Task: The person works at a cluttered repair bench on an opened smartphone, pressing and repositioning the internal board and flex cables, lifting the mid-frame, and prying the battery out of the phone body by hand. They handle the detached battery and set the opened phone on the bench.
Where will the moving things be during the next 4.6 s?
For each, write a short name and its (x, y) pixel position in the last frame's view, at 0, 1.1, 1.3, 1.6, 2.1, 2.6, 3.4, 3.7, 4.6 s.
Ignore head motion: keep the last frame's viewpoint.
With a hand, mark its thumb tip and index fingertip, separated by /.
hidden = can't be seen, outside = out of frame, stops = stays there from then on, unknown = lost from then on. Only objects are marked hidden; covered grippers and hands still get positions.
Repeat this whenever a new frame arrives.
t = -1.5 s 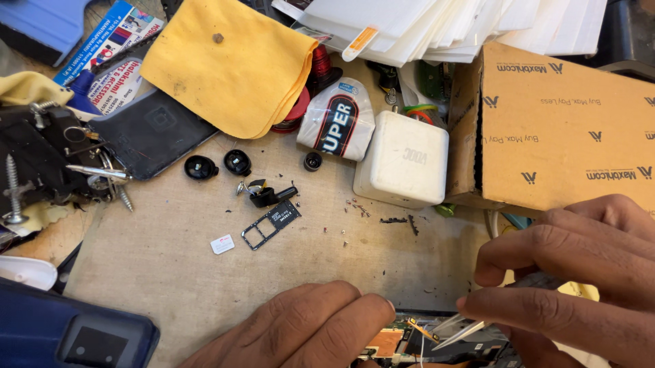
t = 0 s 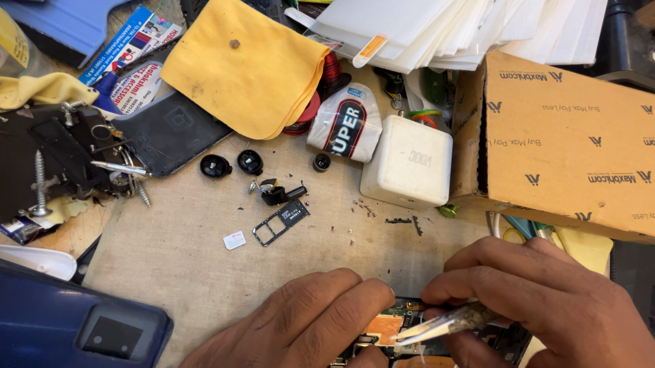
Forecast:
metal tweezers: (450, 323) (605, 326) stops
brown cardboard box: (563, 148) (563, 148) (563, 148) (563, 148) (563, 148) (563, 148) (563, 148) (542, 122) outside
opened smartphone: (440, 337) (385, 311) (392, 312) stops
left hand: (372, 350)/(374, 295) (348, 336)/(331, 255) (380, 357)/(361, 293) (366, 321)/(344, 268) (366, 352)/(355, 308) (302, 358)/(297, 349) (156, 331)/(137, 275) (92, 311)/(76, 281) (157, 170)/(156, 144)
right hand: (455, 341)/(442, 295) (451, 308)/(447, 273) (564, 267)/(555, 235) (549, 288)/(557, 258) (578, 311)/(571, 285) (462, 263)/(462, 248) (451, 194)/(488, 138) (511, 182)/(537, 72) (492, 284)/(566, 232)

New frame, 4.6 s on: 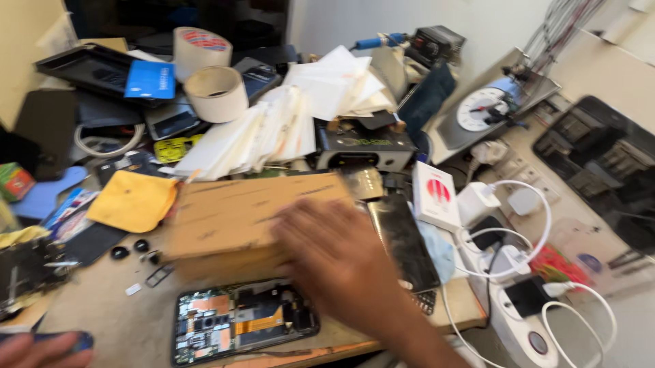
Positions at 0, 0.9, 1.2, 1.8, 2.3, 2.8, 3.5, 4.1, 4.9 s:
brown cardboard box: (261, 225) (69, 312) (81, 307) (111, 304) (116, 304) (164, 250) (327, 186) (338, 197) (338, 197)
white and yellow phone battery: hidden hidden hidden (340, 228) (340, 228) (349, 228) (401, 255) (394, 249) (418, 318)
black MAYA screen protector: hidden (320, 184) (302, 200) (261, 238) stops
black smartphone: (402, 243) (402, 243) (402, 243) (421, 224) (397, 211) (406, 246) stops
pale yellow cloth: (358, 243) (358, 243) (358, 243) (390, 245) (392, 237) hidden hidden hidden hidden
left hand: (91, 307)/(91, 290) (58, 318)/(82, 287) (84, 312)/(102, 284) (108, 313)/(123, 287) (100, 311)/(118, 282) (102, 274)/(119, 235) (293, 190)/(257, 175) (388, 264)/(389, 222) (385, 315)/(404, 308)
right hand: (285, 269)/(278, 225) (359, 188)/(355, 170) (334, 185)/(335, 158) (421, 237)/(428, 205) (406, 235)/(392, 203) (340, 237)/(349, 222) (420, 260)/(416, 236) (400, 247)/(399, 228) (434, 321)/(426, 305)

